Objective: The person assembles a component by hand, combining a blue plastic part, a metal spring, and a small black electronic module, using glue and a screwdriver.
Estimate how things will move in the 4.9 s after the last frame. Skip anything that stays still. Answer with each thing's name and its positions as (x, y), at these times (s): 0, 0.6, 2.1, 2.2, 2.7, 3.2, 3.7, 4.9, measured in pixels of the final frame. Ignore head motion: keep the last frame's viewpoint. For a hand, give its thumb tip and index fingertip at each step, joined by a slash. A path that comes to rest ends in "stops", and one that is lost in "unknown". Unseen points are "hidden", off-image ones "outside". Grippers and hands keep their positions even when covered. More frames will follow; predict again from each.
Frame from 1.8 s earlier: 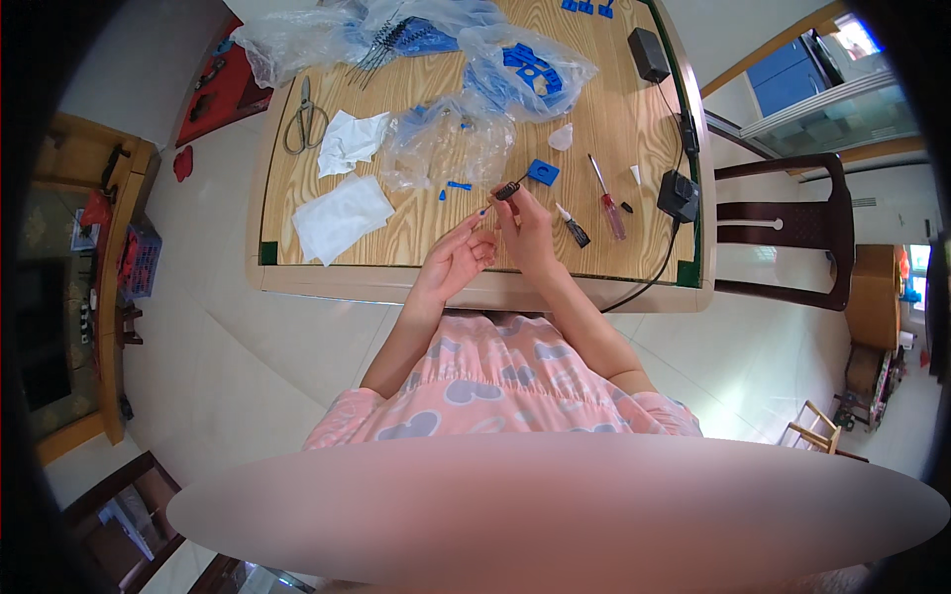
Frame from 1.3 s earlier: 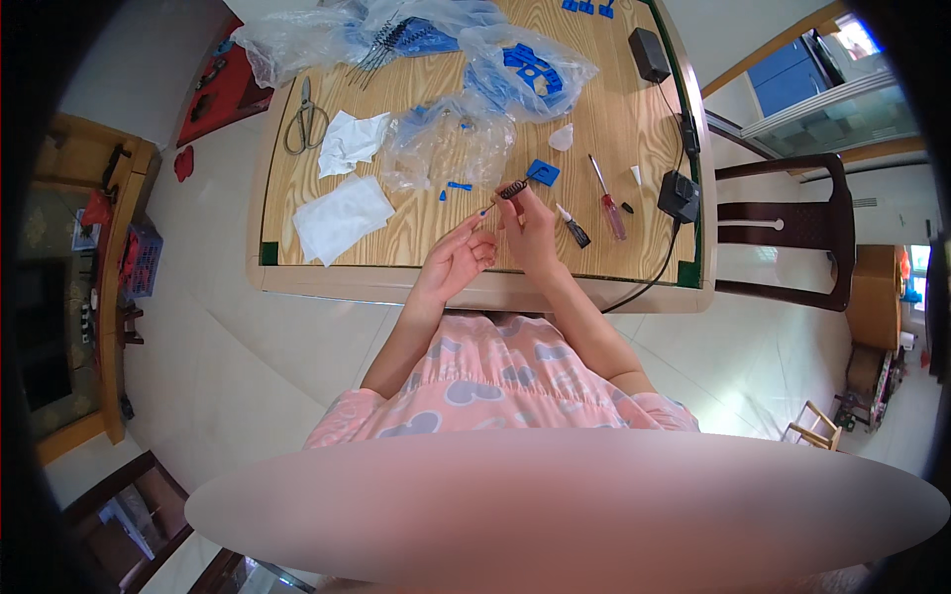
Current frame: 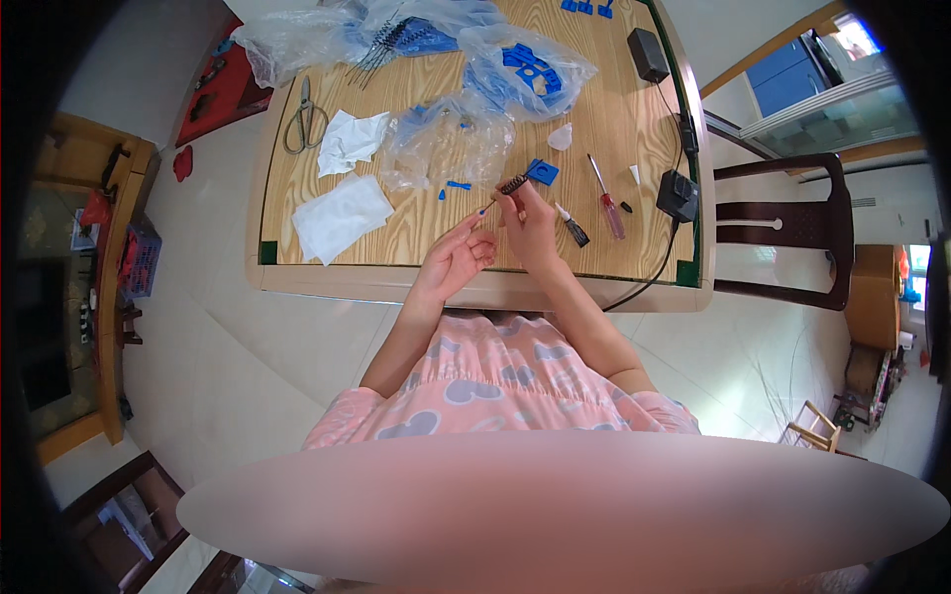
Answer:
thin metal rod with black coil spring: (510, 186) (503, 191) (500, 191) (498, 192) (493, 201) (498, 199) (519, 189) (494, 201)
left hand: (460, 230)/(482, 213) (461, 229)/(483, 214) (460, 230)/(483, 214) (460, 230)/(484, 214) (460, 229)/(483, 214) (460, 230)/(484, 214) (487, 234)/(488, 216) (480, 230)/(477, 227)
right hand: (502, 198)/(500, 191) (499, 198)/(496, 192) (498, 199)/(496, 192) (498, 199)/(495, 192) (496, 204)/(493, 199) (498, 206)/(494, 198) (508, 203)/(506, 191) (490, 217)/(495, 202)

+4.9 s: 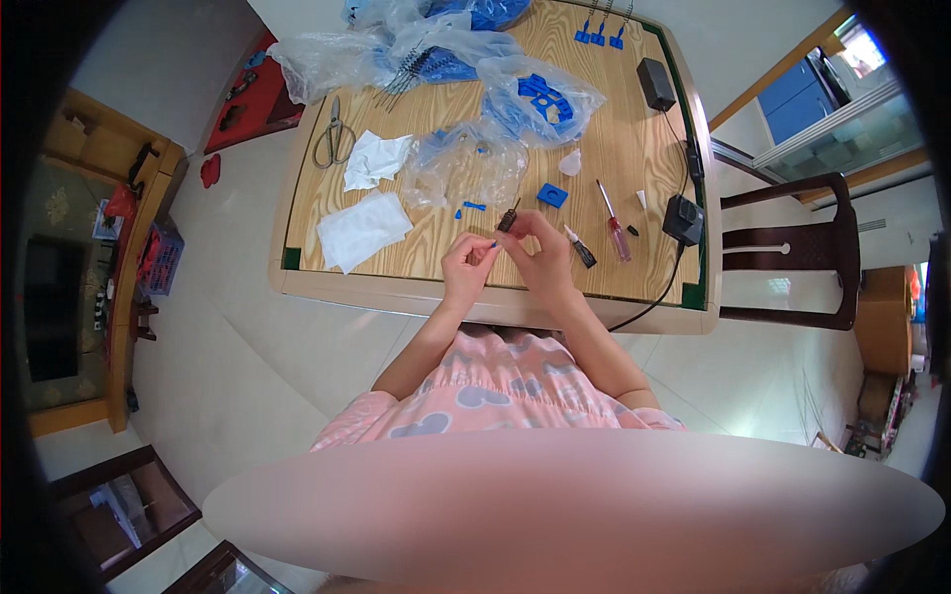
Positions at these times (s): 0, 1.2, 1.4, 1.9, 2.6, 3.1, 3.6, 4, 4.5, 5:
thin metal rod with black coil spring: (507, 221) (513, 215) (516, 209) (516, 215) (518, 215) (522, 213) (526, 193) (512, 218) stops
left hand: (494, 250)/(490, 247) (498, 251)/(493, 249) (499, 249)/(493, 248) (500, 251)/(495, 249) (505, 254)/(500, 251) (504, 253)/(498, 251) (502, 252)/(500, 249) (473, 231)/(471, 232) (457, 230)/(454, 224) (468, 229)/(465, 220)
right hand: (501, 234)/(506, 221) (504, 228)/(514, 217) (507, 225)/(516, 215) (504, 227)/(518, 221) (505, 227)/(522, 223) (509, 225)/(525, 225) (519, 208)/(533, 205) (521, 212)/(532, 210) (558, 212)/(574, 192) (542, 211)/(558, 191)

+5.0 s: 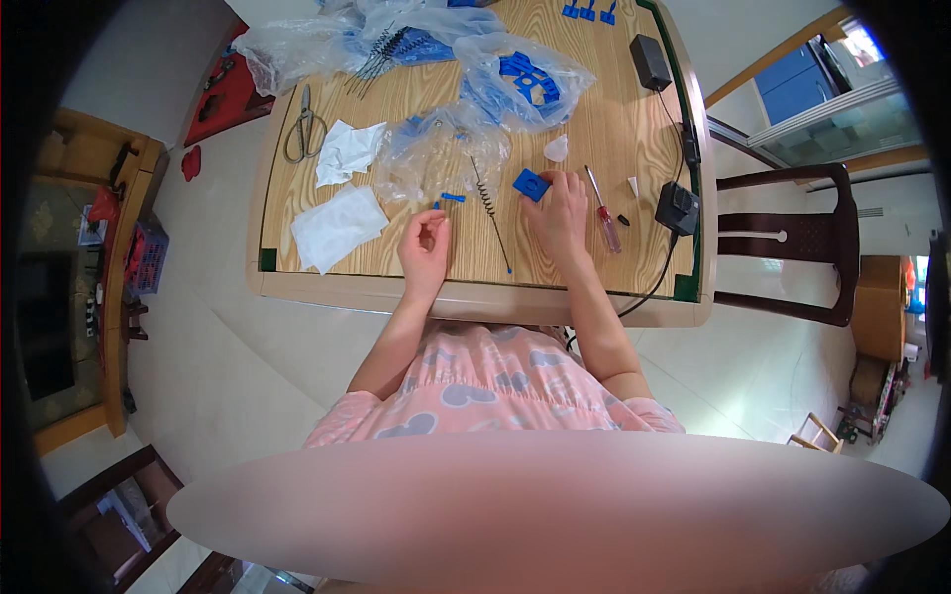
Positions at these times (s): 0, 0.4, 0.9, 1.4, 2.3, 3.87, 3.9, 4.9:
square blue plastic part: (530, 184) (491, 221) (489, 237) stops
left hand: (447, 220)/(444, 211) (475, 220)/(476, 209) (480, 230)/(479, 217) (483, 229)/(482, 217) (478, 230)/(475, 211) (482, 240)/(484, 222) stops
right hand: (527, 199)/(543, 178) (483, 234)/(502, 213) (495, 229)/(495, 222) (495, 229)/(496, 222) (493, 233)/(500, 220) (492, 241)/(496, 223) stops

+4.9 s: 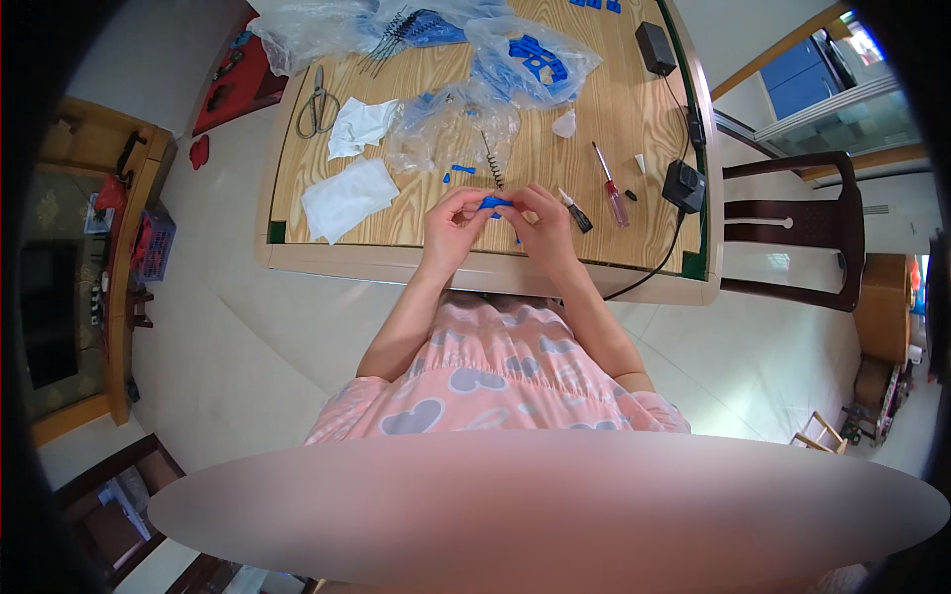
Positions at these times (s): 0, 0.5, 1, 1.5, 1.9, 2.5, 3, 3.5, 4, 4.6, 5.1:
square blue plastic part: (496, 203) (497, 206) (491, 206) (493, 206) (493, 204) (478, 205) (474, 213) stops
left hand: (488, 212)/(490, 193) (491, 212)/(492, 194) (480, 201)/(485, 193) (482, 202)/(484, 192) (483, 201)/(485, 192) (466, 205)/(469, 187) (476, 226)/(470, 190) (474, 230)/(457, 181) (466, 224)/(459, 187) (452, 173)/(454, 167) (467, 136)/(468, 132)
right hand: (502, 211)/(503, 197) (502, 204)/(504, 194) (508, 193)/(499, 194) (509, 193)/(500, 191) (510, 192)/(500, 191) (495, 211)/(495, 202) (512, 218)/(511, 211) (529, 211)/(527, 203) (519, 205)/(522, 200) (478, 155)/(482, 151) (472, 108)/(472, 110)

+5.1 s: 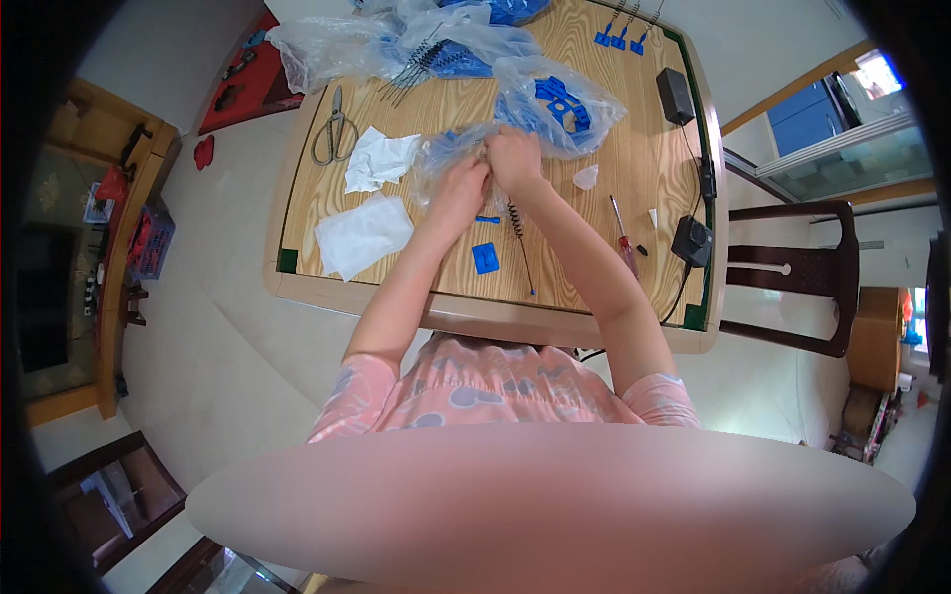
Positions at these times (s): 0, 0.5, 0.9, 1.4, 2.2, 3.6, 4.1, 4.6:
small blue plastic bar: (487, 220) (487, 220) (487, 220) (487, 220) hidden (473, 249) (477, 253) (480, 255)
left hand: (486, 181)/(486, 177) (482, 156)/(483, 150) (482, 148)/(484, 144) (483, 142)/(485, 140) (497, 229)/(495, 226) (464, 253)/(463, 242) (465, 255)/(466, 245) (468, 257)/(470, 245)
right hand: (491, 151)/(490, 151) (494, 148)/(493, 145) (495, 140)/(490, 136) (497, 127)/(500, 123) (542, 242)/(542, 236) (476, 271)/(482, 244) stops

